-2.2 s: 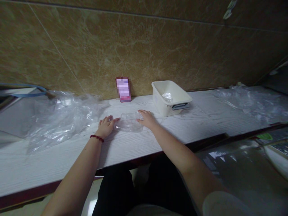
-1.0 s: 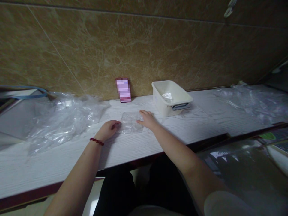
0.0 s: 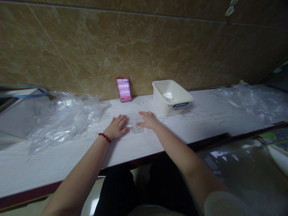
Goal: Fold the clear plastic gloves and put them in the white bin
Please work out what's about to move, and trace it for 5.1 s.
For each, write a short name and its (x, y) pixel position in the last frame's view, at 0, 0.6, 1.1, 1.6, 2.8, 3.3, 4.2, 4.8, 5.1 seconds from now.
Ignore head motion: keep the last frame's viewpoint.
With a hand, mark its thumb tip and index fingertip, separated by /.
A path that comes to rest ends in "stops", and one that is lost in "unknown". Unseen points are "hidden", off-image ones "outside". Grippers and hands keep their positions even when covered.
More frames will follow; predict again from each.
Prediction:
left hand: (129, 128)/(127, 118) (129, 130)/(126, 119) (122, 130)/(115, 119) (112, 119)/(111, 116) (120, 132)/(119, 121) (127, 129)/(128, 120) (116, 134)/(120, 134) (120, 136)/(122, 130) (129, 134)/(130, 122)
right hand: (137, 124)/(139, 113) (131, 127)/(135, 116) unknown

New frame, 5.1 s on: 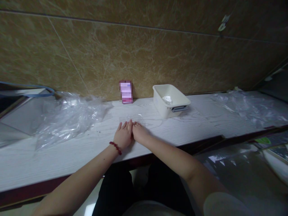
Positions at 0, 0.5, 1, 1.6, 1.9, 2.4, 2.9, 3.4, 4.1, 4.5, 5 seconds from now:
clear plastic glove: (132, 122) (134, 122) (134, 122) (132, 121) (129, 119) (129, 122) (132, 119) (133, 118) (130, 117) (127, 121) (125, 123)
left hand: (130, 134)/(132, 122) (133, 131)/(134, 123) (132, 129)/(136, 125) (127, 115)/(133, 113) (123, 117)/(128, 114) (122, 120)/(125, 115) (120, 119)/(120, 117) (125, 119)/(125, 117) (124, 118)/(124, 116) (123, 124)/(125, 120) (121, 125)/(122, 120)
right hand: (133, 129)/(130, 124) (141, 129)/(138, 124) (141, 128)/(141, 116) (143, 121)/(140, 119) (136, 118)/(136, 118) (136, 117)/(135, 115) (138, 114)/(140, 113) (139, 112)/(138, 110) (134, 120)/(132, 111) (127, 121)/(126, 117) (128, 126)/(130, 117)

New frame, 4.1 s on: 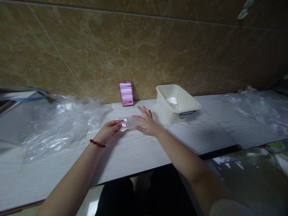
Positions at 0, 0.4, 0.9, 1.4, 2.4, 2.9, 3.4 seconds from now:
clear plastic glove: (130, 124) (127, 128) (125, 129) (127, 133) (146, 141) (156, 134) (184, 95)
left hand: (123, 125)/(124, 121) (123, 131)/(125, 126) (121, 133)/(122, 125) (120, 135)/(124, 122) (134, 143)/(137, 124) (147, 137)/(148, 122) (173, 102)/(171, 88)
right hand: (135, 127)/(133, 117) (128, 128)/(126, 122) (128, 134)/(131, 122) (136, 152)/(135, 125) (159, 137)/(157, 137) (169, 129)/(171, 130) (195, 88)/(198, 87)

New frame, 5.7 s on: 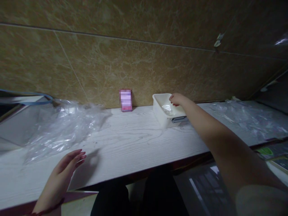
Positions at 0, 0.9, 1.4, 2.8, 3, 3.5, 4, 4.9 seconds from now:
clear plastic glove: hidden hidden hidden (98, 110) (94, 104) (110, 113) (133, 115) (133, 126)
left hand: (81, 156)/(82, 152) (69, 135)/(67, 129) (90, 125)/(80, 116) (90, 103)/(91, 102) (88, 95)/(89, 95) (99, 98)/(101, 96) (116, 98)/(113, 99) (125, 140)/(127, 139)
right hand: (169, 102)/(170, 103) (135, 133)/(133, 133) (134, 133)/(132, 133) (113, 113)/(115, 103) (103, 103)/(104, 96) (116, 100)/(117, 99) (133, 96)/(132, 97) (138, 136)/(137, 135)

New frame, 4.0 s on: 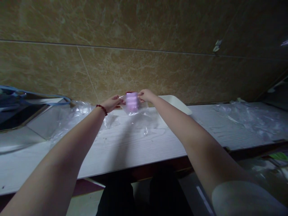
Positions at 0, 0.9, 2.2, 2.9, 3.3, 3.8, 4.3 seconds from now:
clear plastic glove: (139, 114) (138, 124) (138, 122) (137, 126) (136, 127) (140, 124) (136, 126)
left hand: (124, 99)/(122, 100) (131, 137)/(133, 136) (141, 137)/(140, 129) (132, 122)/(132, 116) (131, 122)/(131, 116) (133, 136)/(135, 130) (128, 140)/(129, 140)
right hand: (139, 97)/(138, 98) (143, 133)/(142, 133) (142, 130)/(141, 125) (138, 140)/(138, 129) (138, 150)/(138, 137) (150, 140)/(148, 136) (148, 139)/(147, 139)

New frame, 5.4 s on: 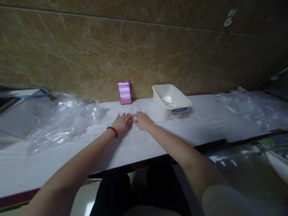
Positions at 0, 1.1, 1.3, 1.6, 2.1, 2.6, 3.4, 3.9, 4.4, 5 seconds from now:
clear plastic glove: (134, 127) (128, 127) (128, 127) (128, 127) (128, 127) (128, 127) (128, 128) (128, 128) (128, 128) (131, 128)
left hand: (130, 122)/(130, 116) (106, 123)/(106, 126) (108, 121)/(106, 127) (107, 123)/(107, 126) (113, 120)/(108, 117) (121, 122)/(117, 119) (118, 128)/(121, 124) (121, 133)/(122, 125) unknown
right hand: (134, 121)/(135, 115) (123, 129)/(119, 129) (123, 130)/(119, 129) (123, 130)/(119, 129) (123, 130)/(119, 129) (124, 127)/(122, 116) (127, 126)/(124, 129) (128, 125)/(126, 128) (127, 128)/(124, 124) (134, 129)/(131, 123)

